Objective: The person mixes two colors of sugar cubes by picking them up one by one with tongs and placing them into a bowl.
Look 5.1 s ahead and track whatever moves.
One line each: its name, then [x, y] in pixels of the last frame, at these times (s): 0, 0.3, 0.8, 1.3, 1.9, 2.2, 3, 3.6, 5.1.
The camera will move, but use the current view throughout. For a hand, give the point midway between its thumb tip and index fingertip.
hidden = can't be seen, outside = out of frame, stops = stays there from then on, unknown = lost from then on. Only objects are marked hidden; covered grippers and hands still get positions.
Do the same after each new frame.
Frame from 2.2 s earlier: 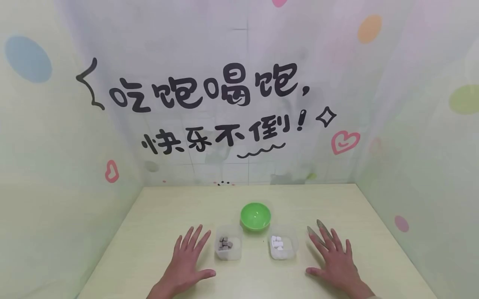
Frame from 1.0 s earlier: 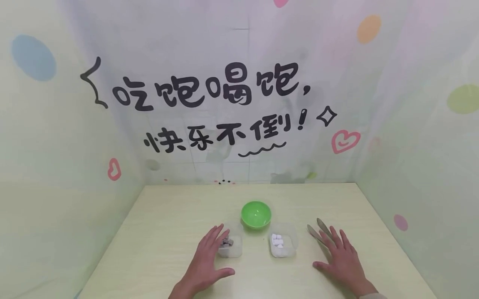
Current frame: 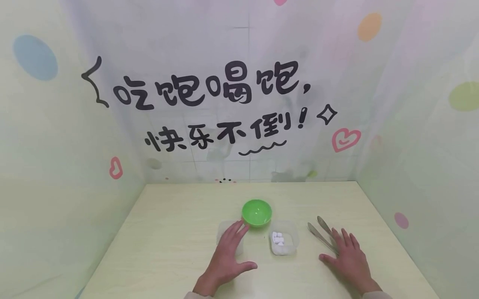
metal tongs: [328, 238] [328, 238] [328, 238] [328, 238] [329, 239] [331, 238] [328, 236] [328, 236] [309, 240]
left hand: [247, 244] [254, 247] [262, 252] [267, 251] [265, 249] [263, 246] [268, 241] [270, 237] [272, 231]
right hand: [319, 242] [321, 242] [324, 244] [326, 246] [330, 247] [330, 244] [328, 242] [326, 241] [310, 242]

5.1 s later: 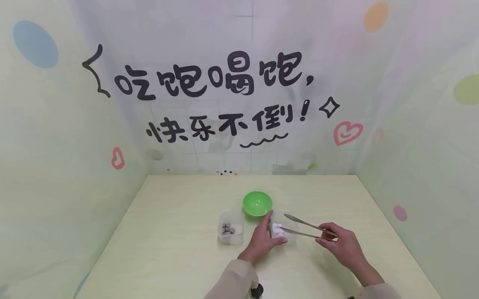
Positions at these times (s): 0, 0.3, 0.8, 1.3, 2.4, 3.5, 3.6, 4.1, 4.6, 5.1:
metal tongs: [311, 230] [307, 229] [303, 227] [302, 225] [298, 224] [296, 224] [296, 224] [299, 224] [305, 219] [304, 214]
right hand: [310, 234] [308, 234] [303, 230] [303, 227] [297, 223] [296, 225] [296, 224] [299, 224] [305, 220] [306, 216]

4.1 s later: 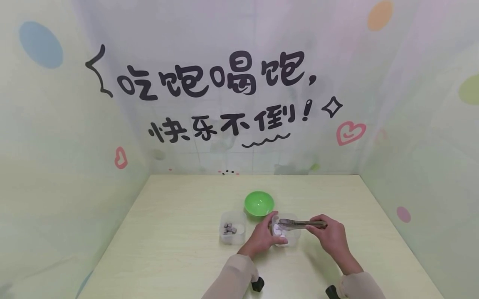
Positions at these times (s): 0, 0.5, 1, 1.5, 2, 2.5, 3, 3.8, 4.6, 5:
metal tongs: [302, 224] [307, 220] [307, 214] [301, 210] [294, 206] [291, 204] [295, 206] [302, 218] [301, 225] [299, 228]
right hand: [301, 224] [307, 221] [308, 217] [302, 212] [294, 207] [290, 206] [294, 208] [303, 219] [303, 225] [299, 227]

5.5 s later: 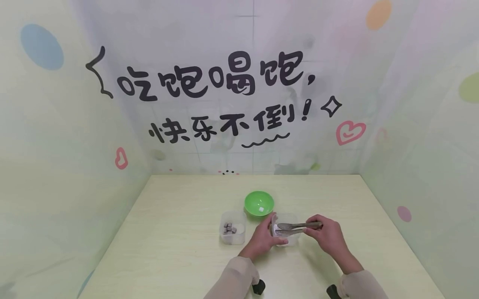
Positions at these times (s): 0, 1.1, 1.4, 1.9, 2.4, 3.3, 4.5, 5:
metal tongs: [298, 228] [302, 223] [303, 221] [305, 216] [301, 211] [294, 202] [296, 207] [300, 215]
white sugar cube: hidden [280, 223] [281, 217] [281, 211] [277, 206] [271, 198] [257, 206] [257, 206]
right hand: [299, 226] [303, 223] [305, 221] [306, 217] [302, 213] [295, 204] [297, 209] [300, 216]

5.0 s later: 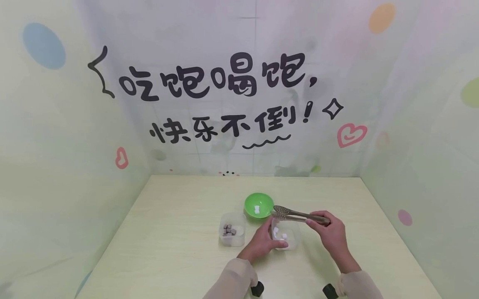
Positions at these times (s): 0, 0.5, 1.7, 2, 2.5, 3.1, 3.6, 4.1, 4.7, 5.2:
metal tongs: [301, 217] [302, 223] [298, 229] [296, 228] [296, 229] [301, 226] [304, 221] [301, 214] [295, 204] [291, 199]
white sugar cube: [275, 230] [275, 230] hidden hidden hidden [277, 225] [278, 216] [274, 207] [268, 196] [265, 193]
right hand: [301, 218] [303, 223] [298, 228] [296, 228] [296, 229] [302, 227] [306, 222] [304, 216] [296, 206] [292, 201]

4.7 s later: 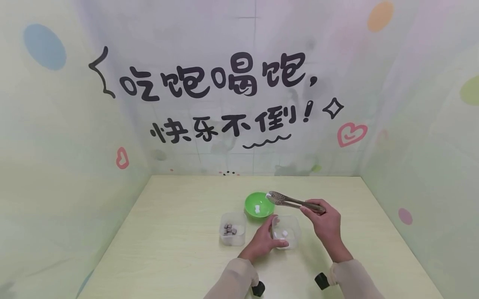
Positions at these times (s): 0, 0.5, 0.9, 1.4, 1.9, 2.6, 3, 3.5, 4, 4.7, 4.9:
metal tongs: [296, 203] [291, 198] [292, 200] [297, 209] [302, 216] [303, 221] [304, 222] [302, 224] stops
white sugar cube: [269, 196] [266, 193] [262, 209] stops
right hand: [297, 205] [293, 200] [292, 202] [297, 209] [303, 216] [307, 220] [308, 220] [304, 222] stops

